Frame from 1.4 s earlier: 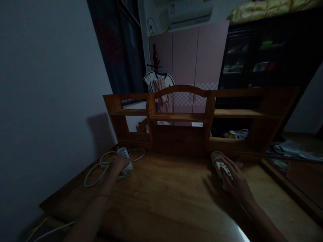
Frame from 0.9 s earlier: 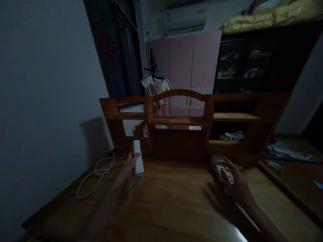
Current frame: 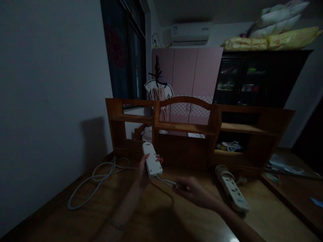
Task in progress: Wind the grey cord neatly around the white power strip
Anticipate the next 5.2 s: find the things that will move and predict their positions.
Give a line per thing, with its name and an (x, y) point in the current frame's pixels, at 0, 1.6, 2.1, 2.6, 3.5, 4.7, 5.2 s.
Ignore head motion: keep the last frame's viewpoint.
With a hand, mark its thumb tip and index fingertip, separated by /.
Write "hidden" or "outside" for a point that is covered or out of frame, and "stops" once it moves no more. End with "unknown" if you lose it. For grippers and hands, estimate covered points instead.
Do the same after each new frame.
white power strip with blue sockets: (152, 159) hidden (178, 191) (183, 198) (168, 179) (170, 177) (174, 178)
grey power cord with plug: (101, 177) (138, 185) (145, 185) (143, 186) (130, 187) (129, 187) (127, 188)
right hand: (175, 191)/(177, 195) (189, 165)/(191, 166) (185, 167)/(190, 167) (192, 170)/(193, 167) (173, 157)/(175, 163) (169, 161)/(167, 166) (171, 163)/(168, 166)

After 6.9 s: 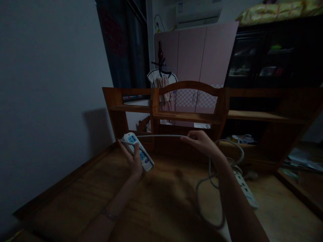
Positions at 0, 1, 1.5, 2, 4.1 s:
grey power cord with plug: (208, 161) (190, 184) (191, 190) (190, 183) (176, 179)
right hand: (183, 138)/(187, 143) (171, 144)/(175, 151) (183, 174)/(179, 163) (185, 173)/(183, 170) (169, 155)/(170, 163)

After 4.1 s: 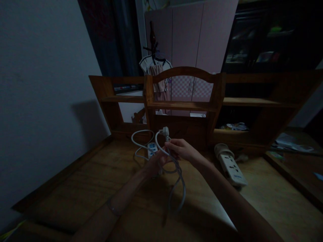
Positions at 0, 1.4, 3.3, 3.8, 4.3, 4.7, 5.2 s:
grey power cord with plug: (173, 165) (173, 157) (182, 161) (168, 160) (173, 171) (172, 175) (171, 176)
left hand: (166, 149)/(171, 145) (160, 145)/(165, 143) (151, 153)/(156, 150) (117, 139)/(120, 141) (132, 135)/(139, 133) (148, 140)/(149, 137) (150, 140)/(153, 136)
right hand: (165, 143)/(166, 151) (175, 149)/(171, 147) unknown

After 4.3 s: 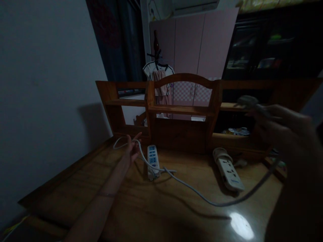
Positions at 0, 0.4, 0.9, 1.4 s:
grey power cord with plug: (171, 174) (169, 177) (169, 178) (175, 156)
left hand: (133, 137)/(140, 135) (148, 143)/(149, 139) (149, 142)/(153, 138) (153, 148)/(149, 144)

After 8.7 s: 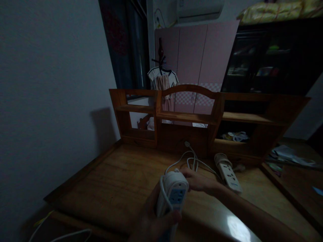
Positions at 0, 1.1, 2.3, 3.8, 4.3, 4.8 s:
white power strip with blue sockets: (172, 204) (174, 205) (179, 209) hidden (163, 201) (155, 181)
grey power cord with plug: (190, 163) (185, 159) (189, 162) (195, 160) (193, 162) (194, 171)
left hand: (176, 208)/(170, 183) (170, 193)/(176, 187) (186, 222)/(169, 184) unknown
right hand: (174, 181)/(181, 188) (192, 153)/(193, 162) (193, 147)/(193, 156) (172, 163)/(176, 175) (178, 163)/(180, 173) (174, 185)/(175, 187)

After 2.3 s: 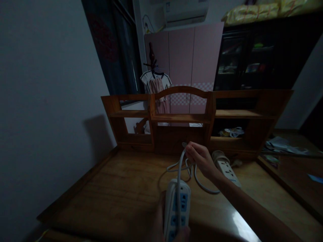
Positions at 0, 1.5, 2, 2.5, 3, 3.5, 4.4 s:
white power strip with blue sockets: (178, 212) hidden (161, 206) (153, 185) (143, 195) (144, 203) (170, 219)
grey power cord with plug: (185, 163) (191, 161) (189, 163) (191, 172) (190, 164) (190, 166) (191, 166)
right hand: (187, 147)/(188, 156) (168, 166)/(173, 177) (174, 165)/(178, 175) (173, 188)/(174, 189) (169, 184)/(175, 182) (163, 192)/(170, 192) (176, 216)/(178, 203)

